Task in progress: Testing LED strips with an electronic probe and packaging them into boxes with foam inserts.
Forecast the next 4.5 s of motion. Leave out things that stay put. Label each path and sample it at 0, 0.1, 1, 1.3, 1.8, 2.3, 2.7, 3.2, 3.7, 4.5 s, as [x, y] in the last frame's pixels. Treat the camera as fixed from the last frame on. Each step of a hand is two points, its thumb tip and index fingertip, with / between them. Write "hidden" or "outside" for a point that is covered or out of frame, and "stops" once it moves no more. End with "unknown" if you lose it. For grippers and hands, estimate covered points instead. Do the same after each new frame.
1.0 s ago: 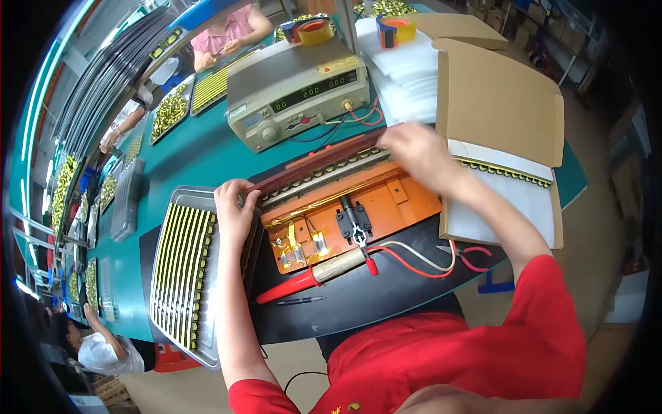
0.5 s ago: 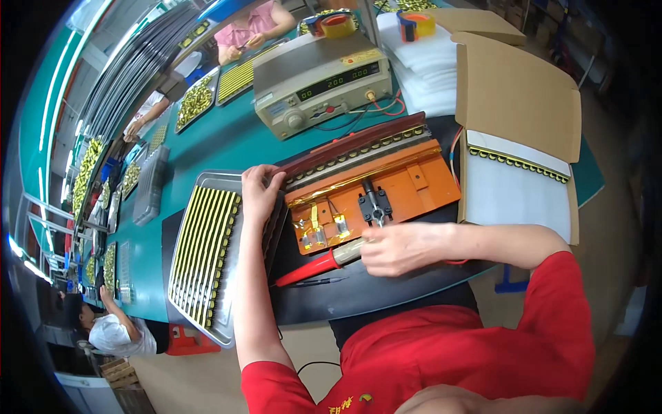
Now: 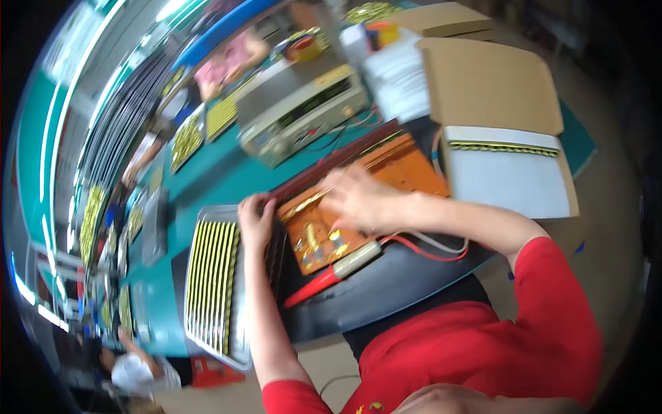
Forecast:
red and beige high-voltage probe: [334, 273] [334, 273] [334, 273] [334, 273] [334, 273] [336, 268] [337, 272] [406, 270] [422, 247] [384, 229]
left hand: [273, 201]/[268, 198] [272, 203]/[267, 200] [272, 201]/[263, 192] [266, 205]/[259, 199] [257, 204]/[250, 199] [321, 276]/[308, 264] [336, 279]/[315, 269] [389, 287]/[383, 277] [404, 297]/[403, 290] [323, 318]/[311, 309]
right hand: [341, 228]/[332, 205] [342, 275]/[332, 259] [523, 334]/[523, 325] [513, 286]/[518, 261] unknown

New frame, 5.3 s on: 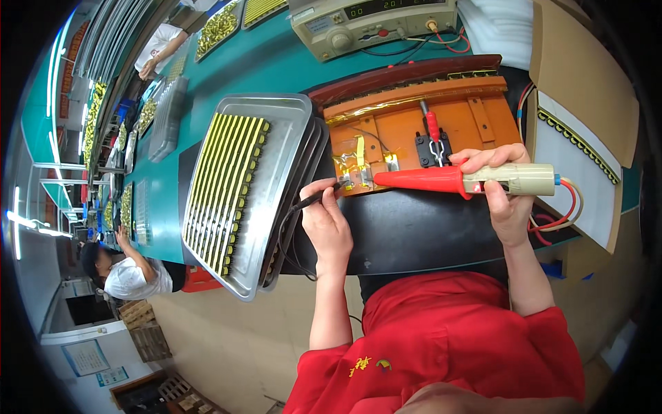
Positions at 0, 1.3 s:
red and beige high-voltage probe: [462, 180] [494, 191]
thin black test probe: [319, 196] [332, 190]
left hand: [326, 187]/[331, 182] [341, 182]/[341, 178]
right hand: [486, 180]/[495, 159] [516, 195]/[530, 174]

